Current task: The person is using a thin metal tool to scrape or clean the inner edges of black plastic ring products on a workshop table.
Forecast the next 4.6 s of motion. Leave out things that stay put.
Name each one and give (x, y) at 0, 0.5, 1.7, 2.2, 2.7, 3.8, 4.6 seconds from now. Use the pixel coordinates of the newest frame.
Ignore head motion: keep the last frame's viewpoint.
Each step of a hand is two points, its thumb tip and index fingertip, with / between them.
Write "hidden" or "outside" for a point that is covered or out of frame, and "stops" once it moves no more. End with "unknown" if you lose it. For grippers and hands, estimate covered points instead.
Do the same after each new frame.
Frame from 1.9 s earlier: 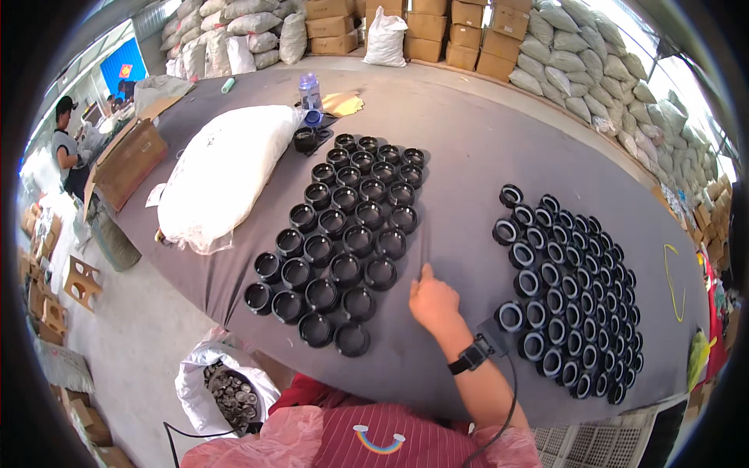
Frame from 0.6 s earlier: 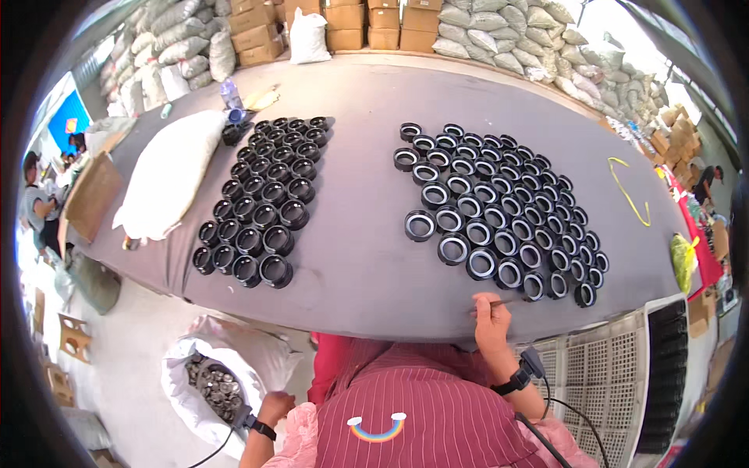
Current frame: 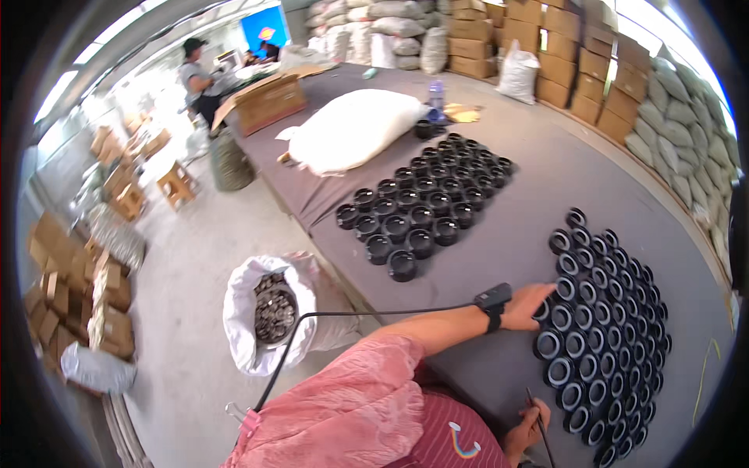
thin metal scraping tool: (542, 429) (552, 430) (504, 431) (542, 380) (557, 423) (544, 426) (519, 439)
black plastic ring: (540, 309) (490, 363) (484, 365) (485, 362) (490, 329) (518, 270) (518, 270)
black plastic ring: (548, 344) (548, 344) (548, 344) (548, 344) (548, 344) (498, 372) (496, 373)
left hand: (535, 326)/(555, 285) (481, 383)/(510, 343) (464, 379)/(469, 369) (466, 378)/(469, 366) (492, 318)/(479, 322) (482, 387)/(507, 357) (475, 385)/(482, 375)
right hand: (536, 408)/(535, 401) (530, 398)/(528, 389) (493, 372)/(496, 366) (490, 363)/(488, 363) (532, 397)/(526, 396) (525, 399)/(525, 396) (505, 381)/(510, 379)

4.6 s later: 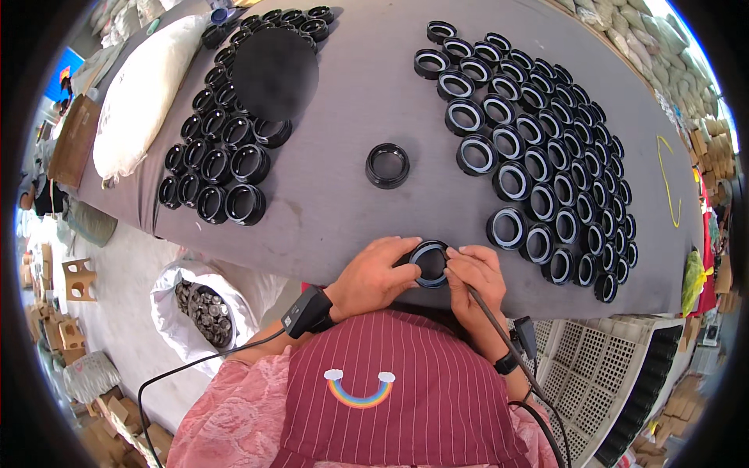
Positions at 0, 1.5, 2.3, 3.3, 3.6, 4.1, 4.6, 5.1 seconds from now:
thin metal scraping tool: (501, 333) (523, 287) (505, 285) (471, 274) (508, 242) (530, 279) (523, 278) (526, 299)
black plastic ring: (429, 263) (369, 158) (333, 138) stops
black plastic ring: (507, 228) (508, 225) (430, 249) (428, 247) (426, 252) (403, 169) (376, 141) (376, 141)
black plastic ring: (476, 154) (476, 154) (476, 154) (476, 154) (476, 154) (476, 154) (479, 158) (431, 261)
left hand: (413, 287)/(414, 273) (393, 183)/(402, 138) (410, 279)/(412, 251) (412, 273)/(415, 246) (415, 271)/(413, 225) (427, 204)/(436, 164) (472, 180)/(488, 128) (427, 294)/(447, 232)
right hand: (445, 269)/(449, 265) (493, 238)/(497, 232) (431, 264)/(431, 258) (429, 257)/(429, 255) (450, 247)/(441, 249) (474, 270)/(464, 273) (462, 277)/(454, 279) (477, 280)/(468, 275)

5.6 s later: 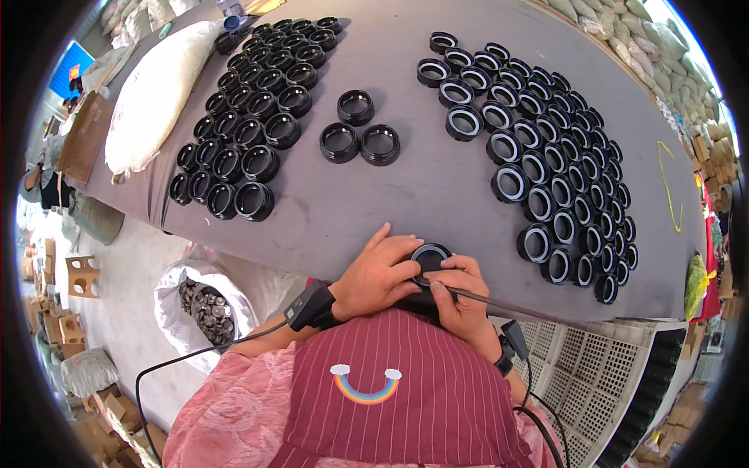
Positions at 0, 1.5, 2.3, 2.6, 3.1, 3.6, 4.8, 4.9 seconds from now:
thin metal scraping tool: (506, 305) (530, 255) (516, 271) (515, 278) (489, 315) (488, 245) (500, 232) (499, 233)
black plastic ring: (431, 264) (353, 216) (331, 182) stops
black plastic ring: (535, 243) (535, 243) (431, 250) (428, 250) (432, 253) (427, 252) (382, 171) (382, 171)
black plastic ring: (509, 184) (509, 184) (509, 184) (509, 184) (509, 184) (509, 184) (445, 227) (446, 228)
left hand: (411, 291)/(414, 273) (365, 236)/(359, 193) (422, 279)/(432, 248) (415, 277)/(414, 267) (418, 278)/(416, 262) (419, 273)/(422, 234) (441, 256)/(444, 200) (442, 261)/(445, 207)
right hand: (435, 281)/(432, 279) (498, 263)/(486, 266) (448, 262)/(443, 259) (448, 265)/(446, 266) (436, 256)/(437, 251) (457, 250)/(451, 254) (458, 231)/(455, 234) (455, 234)/(452, 238)

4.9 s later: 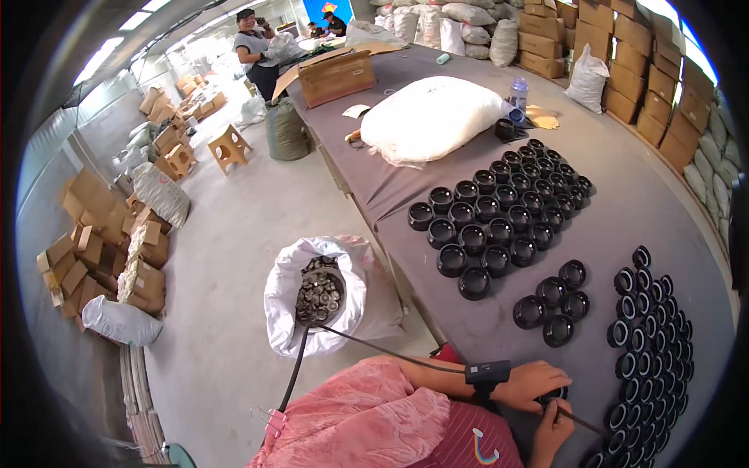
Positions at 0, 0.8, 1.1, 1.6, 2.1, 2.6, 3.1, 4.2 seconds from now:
thin metal scraping tool: (580, 420) (565, 430) (564, 431) stops

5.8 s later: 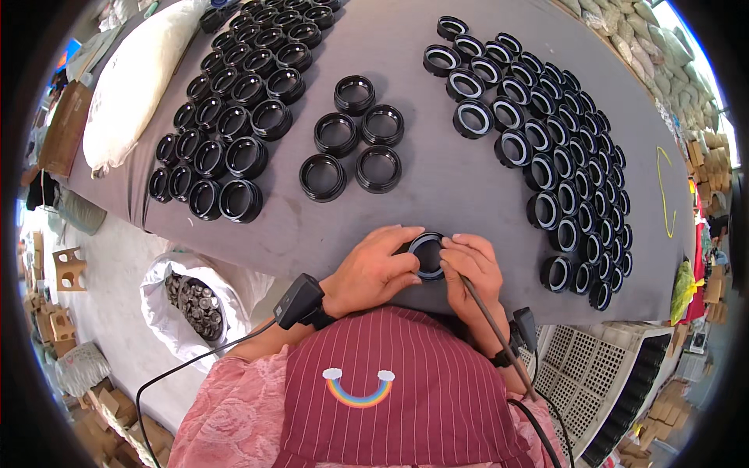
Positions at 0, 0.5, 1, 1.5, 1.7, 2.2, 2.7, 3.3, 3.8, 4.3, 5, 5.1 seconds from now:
thin metal scraping tool: (496, 332) (509, 258) (503, 286) (471, 323) (488, 294) (491, 311) (569, 309) (493, 272) (511, 283) (481, 322) (499, 220) (486, 230)
black plastic ring: (428, 255) (425, 256) (418, 253) (419, 256) (420, 254) (406, 250) (371, 209) (355, 183) stops
black plastic ring: (556, 273) (556, 273) (556, 273) (556, 273) (556, 273) (556, 273) (542, 267) (426, 244) (417, 245) (419, 247) (416, 250) (406, 258)
left hand: (414, 282)/(414, 266) (416, 276)/(421, 226) (410, 275)/(413, 217) (417, 276)/(418, 216) (417, 276)/(416, 216) (403, 268)/(398, 216) (367, 226)/(396, 183) (382, 235)/(398, 191) (403, 274)/(406, 258) (403, 272)/(406, 262) (407, 274)/(416, 222) (399, 279)/(402, 220)
right hand: (443, 261)/(444, 253) (440, 260)/(434, 261) (434, 259)/(431, 252) (429, 257)/(430, 250) (441, 257)/(442, 256) (434, 258)/(434, 251) (536, 272)/(540, 272) (426, 254)/(425, 251) (437, 266)/(436, 263) (431, 253)/(433, 247) (435, 243)/(428, 249) (438, 242)/(429, 248)

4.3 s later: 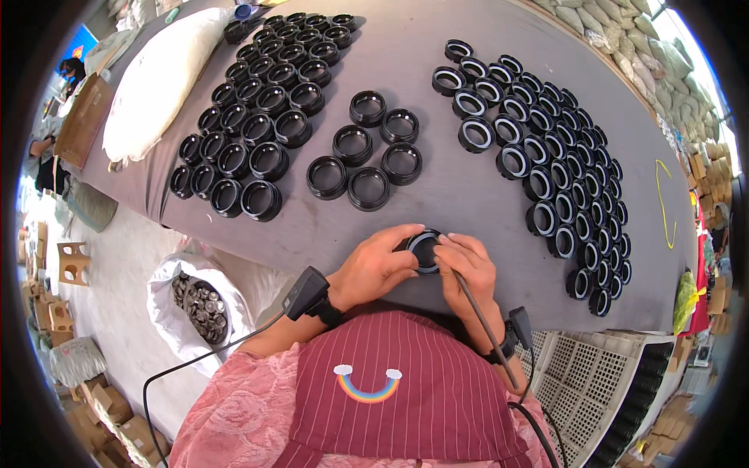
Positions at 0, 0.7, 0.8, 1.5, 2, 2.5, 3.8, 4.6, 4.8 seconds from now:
thin metal scraping tool: (483, 322) (500, 227) (488, 237) (514, 160) (504, 260) (521, 264) (528, 273) (530, 278) (526, 273)
black plastic ring: (426, 252) (424, 255) (414, 262) (335, 218) (331, 210) stops
black plastic ring: (475, 135) (475, 135) (475, 135) (475, 138) (438, 259) (441, 259) (441, 262) (416, 264) (397, 244)
left hand: (411, 275)/(413, 265) (414, 277)/(424, 227) (406, 281)/(411, 224) (357, 235)/(348, 198) (424, 282)/(428, 247) (422, 283)/(425, 266) (434, 290)/(429, 270) (421, 279)/(423, 237) (412, 264)/(420, 219)
right hand: (437, 256)/(439, 250) (441, 248)/(435, 254) (444, 247)/(435, 253) (471, 146)/(472, 144) (448, 263)/(447, 261) (454, 272)/(451, 272) (455, 276)/(459, 276) (494, 257)/(487, 252) (481, 257)/(473, 255)

